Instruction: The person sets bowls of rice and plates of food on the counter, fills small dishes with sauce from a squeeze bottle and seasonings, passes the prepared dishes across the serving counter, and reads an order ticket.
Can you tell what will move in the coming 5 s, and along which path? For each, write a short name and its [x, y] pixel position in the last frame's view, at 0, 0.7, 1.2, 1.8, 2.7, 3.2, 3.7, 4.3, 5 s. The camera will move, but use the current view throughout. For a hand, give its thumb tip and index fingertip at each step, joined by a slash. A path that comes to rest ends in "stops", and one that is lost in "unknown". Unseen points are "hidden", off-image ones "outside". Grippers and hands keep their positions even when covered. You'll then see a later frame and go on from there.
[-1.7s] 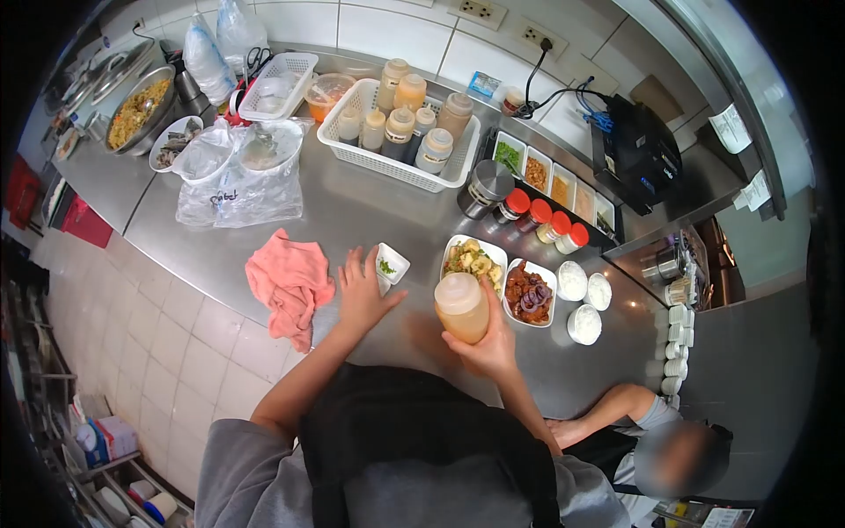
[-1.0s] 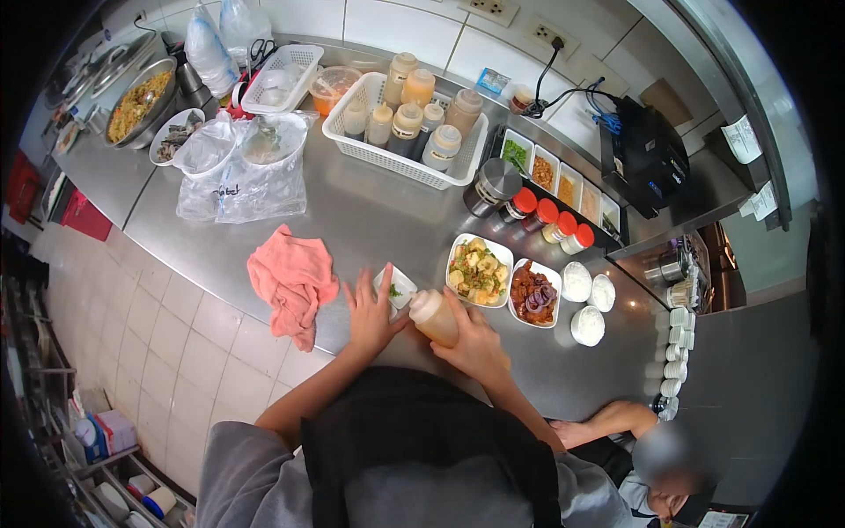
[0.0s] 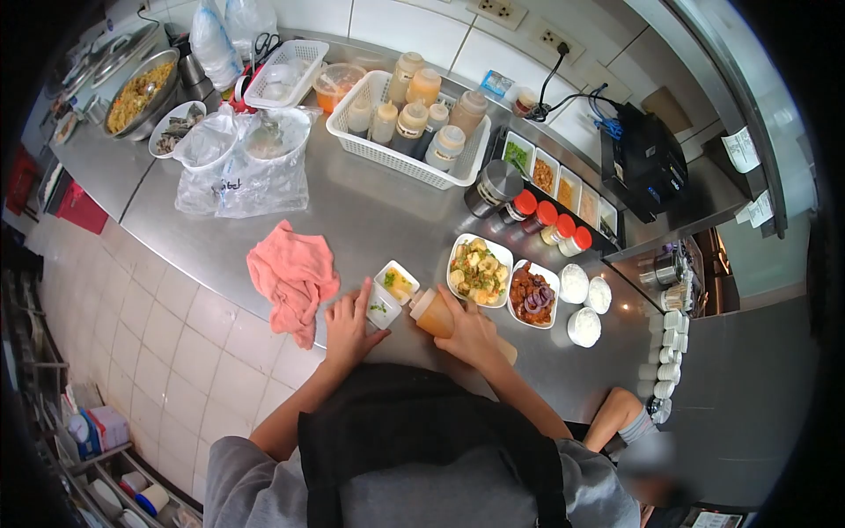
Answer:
small square white sauce dish: [380, 309] [380, 307] [380, 307] [385, 301] [384, 292] stops
right hand: [440, 341]/[445, 284] [439, 341]/[444, 284] [437, 343]/[445, 285] [435, 338]/[450, 285] [428, 351]/[431, 298] [428, 351]/[430, 296] [427, 350]/[430, 296] [426, 350]/[432, 296] [429, 337]/[445, 267]

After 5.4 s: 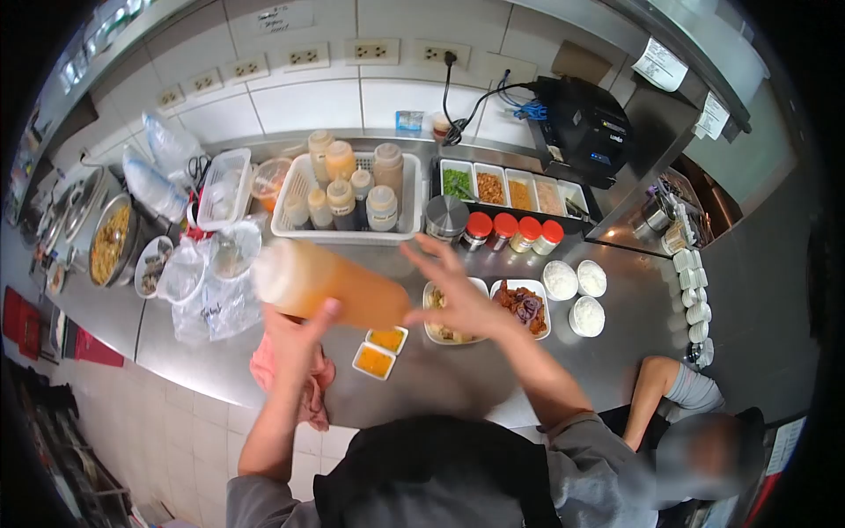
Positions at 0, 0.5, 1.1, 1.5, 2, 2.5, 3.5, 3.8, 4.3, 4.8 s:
large squeeze bottle of orange sauce: [333, 286] [265, 157] [307, 172] stops
small square white sauce dish: [387, 338] [387, 338] [387, 338] [386, 340] [400, 368] [466, 383] [610, 345] [627, 307] [618, 238] hidden
small square white sauce dish: [374, 362] [374, 362] [374, 362] [372, 362] [379, 381] [441, 388] [563, 373] [582, 372] [606, 358] [610, 351]
left hand: [334, 301]/[296, 269] [271, 143]/[231, 153] [316, 179]/[285, 157] [378, 361]/[352, 322] [389, 400]/[370, 357] [447, 409]/[454, 364] [567, 390]/[581, 354] [585, 387]/[597, 356] [604, 371]/[621, 342] [607, 364]/[619, 338]
right hand: [406, 320]/[406, 246] [469, 196]/[477, 196] [399, 325]/[369, 311] [405, 344]/[372, 325] [418, 377]/[395, 349] [476, 400]/[472, 365] [610, 365]/[617, 336] [627, 324]/[634, 301] [619, 253]/[624, 234] [596, 227]/[596, 204]

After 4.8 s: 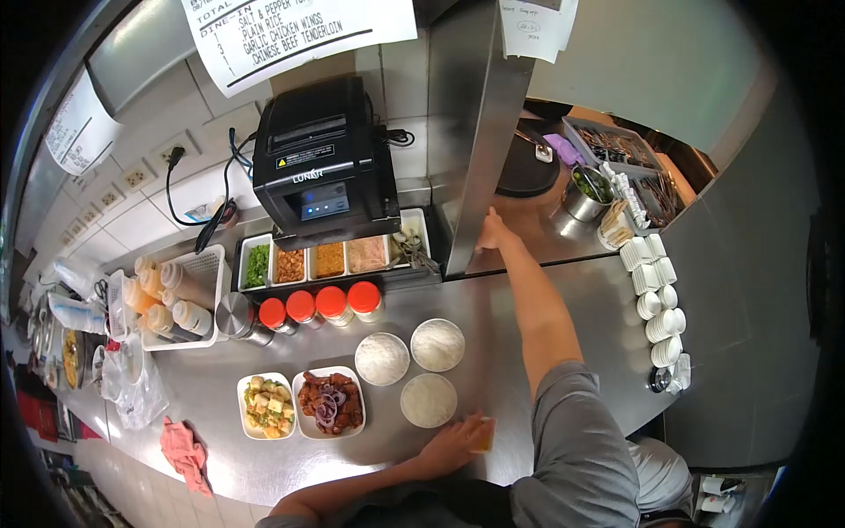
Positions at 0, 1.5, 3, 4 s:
small square white sauce dish: [481, 434] [485, 423] [479, 261] [479, 261]
white bowl of rice: [437, 345] [437, 345] [437, 345] [534, 254]
left hand: [473, 453]/[489, 422] [391, 482]/[397, 467] [401, 458]/[389, 428] [432, 440]/[405, 403]
right hand: [475, 250]/[475, 216] [483, 446]/[484, 406] [478, 338]/[460, 283] [522, 272]/[546, 227]

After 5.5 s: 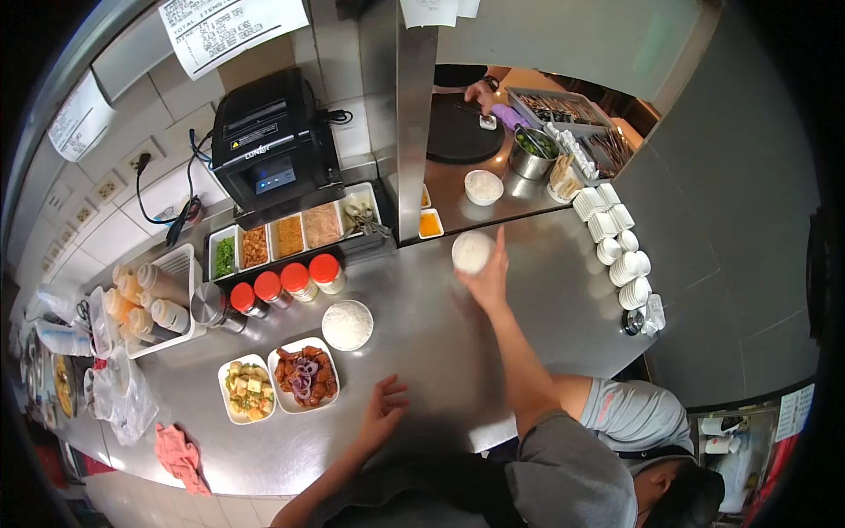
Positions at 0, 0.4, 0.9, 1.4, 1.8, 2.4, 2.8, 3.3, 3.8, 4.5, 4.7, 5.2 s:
white bowl of rice: [473, 252] [468, 202] [447, 141] stops
white bowl of rice: [347, 325] [347, 325] [347, 325] [344, 325] [356, 317] [356, 318] [356, 316] [356, 316] [353, 318] [471, 216] [473, 204] [473, 205]
left hand: [403, 410]/[395, 376] [403, 405]/[400, 374] [399, 403]/[397, 376] [351, 422]/[344, 407] [317, 420]/[307, 409] [318, 423]/[308, 412] [316, 424]/[306, 413] [317, 424]/[306, 414] [288, 414]/[287, 403] stops
right hand: [459, 272]/[505, 229] [456, 218]/[496, 181] [455, 248]/[475, 218] [346, 356]/[358, 289] [363, 346]/[393, 292] [372, 335]/[389, 286] [411, 292]/[414, 279] [362, 211]/[353, 201] [361, 349]/[347, 285] [458, 234]/[495, 191] [460, 217]/[495, 181] [411, 274]/[404, 271]

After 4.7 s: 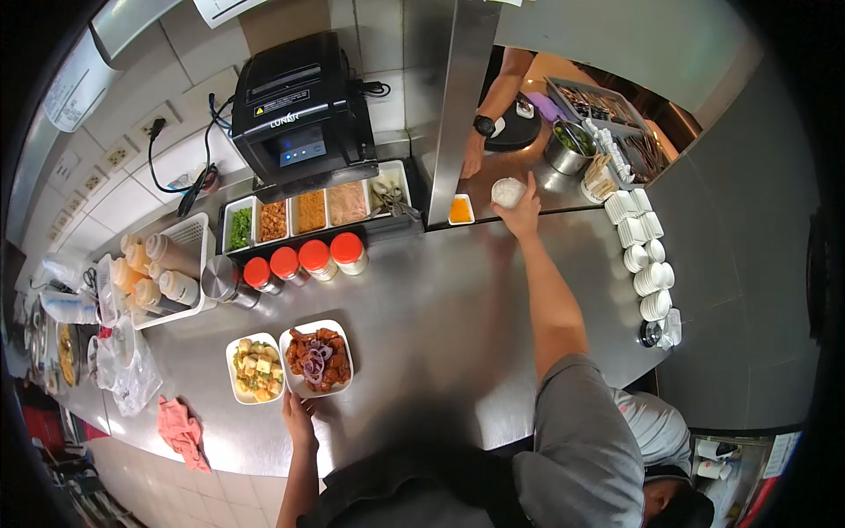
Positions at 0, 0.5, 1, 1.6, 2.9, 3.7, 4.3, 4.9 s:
white plate of fried chicken with red onion: [317, 358] [317, 358] [319, 361] [500, 293] [568, 203] stops
white plate of fried tofu: [256, 368] [256, 368] [255, 370] [293, 368] [461, 310] [500, 195] [497, 180] [497, 180]
printed paper order ticket: [227, 9] [227, 9] [227, 9] [227, 9] [227, 9] [227, 9] [227, 9] [344, 342]
left hand: [293, 392]/[295, 383] [293, 392]/[297, 385] [276, 395]/[267, 388] [315, 391]/[301, 383] [398, 357]/[396, 343] [350, 385]/[359, 380] [152, 58]/[181, 60] [320, 389]/[320, 375]
right hand: [493, 206]/[533, 172] [439, 263]/[432, 258] [346, 332]/[351, 336] [533, 296]/[527, 303] [493, 282]/[494, 295] [526, 212]/[524, 219] [453, 287]/[446, 280] [400, 383]/[394, 372]

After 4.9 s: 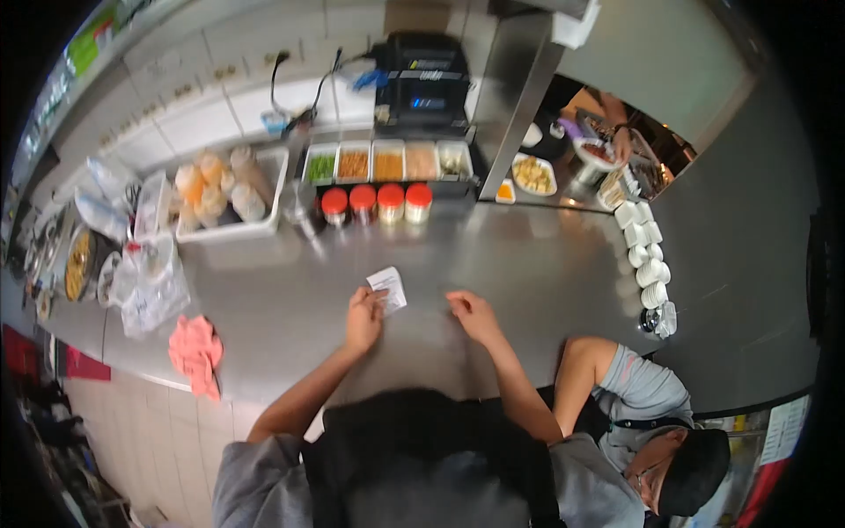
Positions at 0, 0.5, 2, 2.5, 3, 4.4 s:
printed paper order ticket: [387, 290] [369, 309] [366, 309] [362, 307] [366, 291] outside
left hand: [381, 302]/[386, 288] [367, 329]/[365, 313] [370, 334]/[365, 314] [371, 334]/[365, 313] [368, 304]/[369, 295] [313, 345]/[318, 339]
right hand: [455, 303]/[450, 295] [393, 332]/[383, 324] [398, 319]/[390, 310] [388, 336]/[377, 327] [389, 289]/[388, 281] [485, 20]/[480, 9]

